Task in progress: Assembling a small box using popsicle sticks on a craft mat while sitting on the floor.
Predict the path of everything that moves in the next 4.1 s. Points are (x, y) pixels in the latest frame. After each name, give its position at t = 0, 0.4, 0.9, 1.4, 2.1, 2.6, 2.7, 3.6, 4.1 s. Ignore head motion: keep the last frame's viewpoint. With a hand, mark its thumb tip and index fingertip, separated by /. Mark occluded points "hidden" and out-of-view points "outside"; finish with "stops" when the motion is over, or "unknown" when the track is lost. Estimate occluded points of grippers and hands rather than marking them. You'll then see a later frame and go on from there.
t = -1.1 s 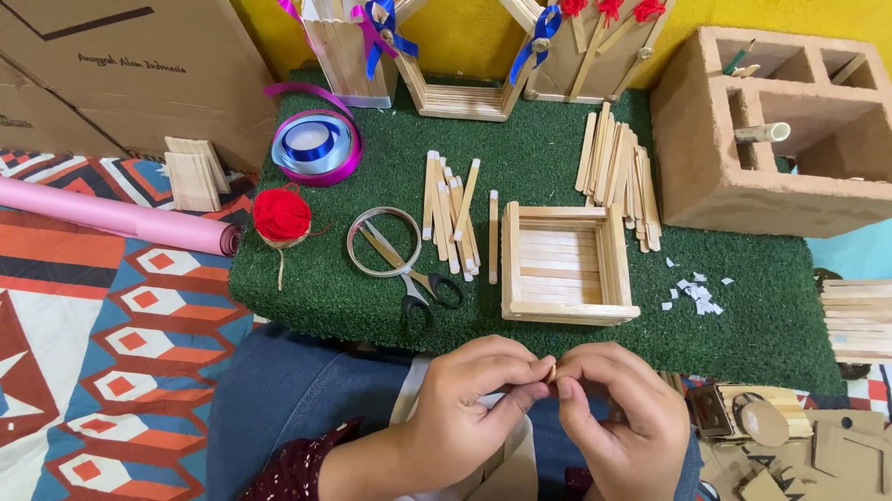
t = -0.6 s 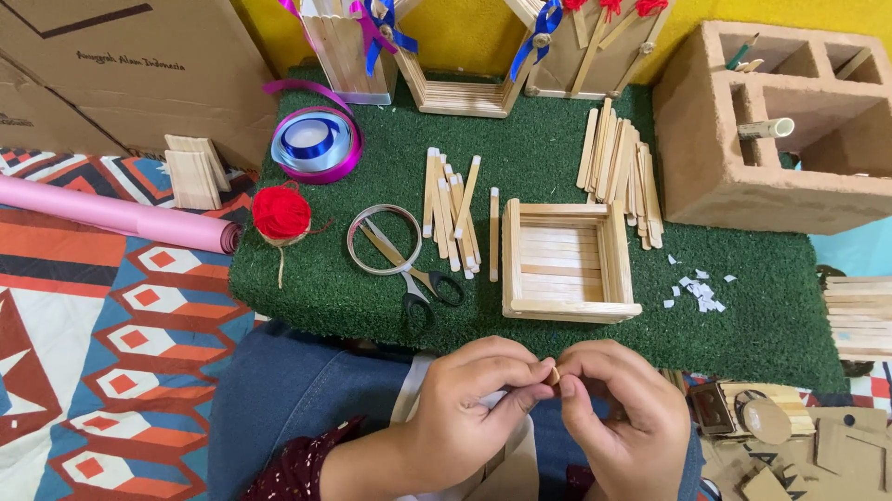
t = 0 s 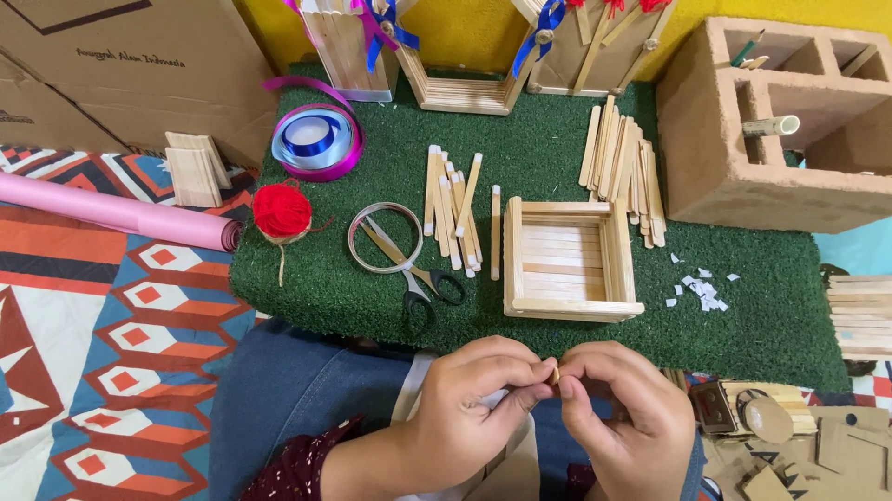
popsicle stick with taped ends: (553, 377) (551, 375) (551, 374) (553, 378) (546, 372) (549, 394) (540, 385) (497, 320) (495, 318)
small white tape backing scrap: hidden hidden hidden hidden (553, 358) (633, 337) (705, 298) (714, 302) hidden
left hand: (548, 395)/(546, 380) (547, 394)/(547, 377) (544, 392)/(549, 370) (546, 393)/(549, 378) (545, 378)/(551, 355) (541, 369)/(541, 345) (524, 351)/(523, 325) (459, 297)/(458, 276) (457, 295)/(456, 273)
right hand: (559, 390)/(564, 380) (558, 383)/(563, 376) (562, 389)/(562, 376) (555, 395)/(562, 383) (555, 380)/(560, 365) (639, 342)/(633, 334) (710, 310)/(708, 309) (710, 307)/(723, 316) (575, 375)/(581, 341)

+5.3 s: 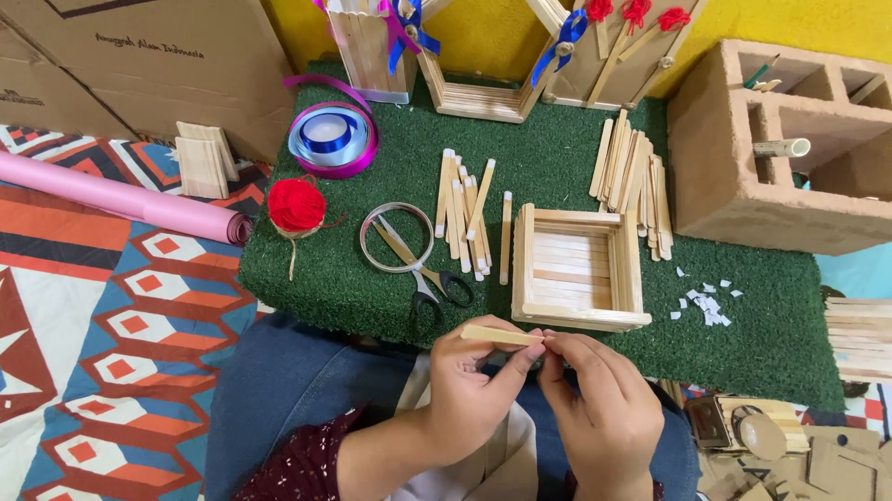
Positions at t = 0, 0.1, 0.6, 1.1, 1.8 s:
popsicle stick with taped ends: (503, 335) (503, 333) (498, 312) (503, 325) (493, 323)

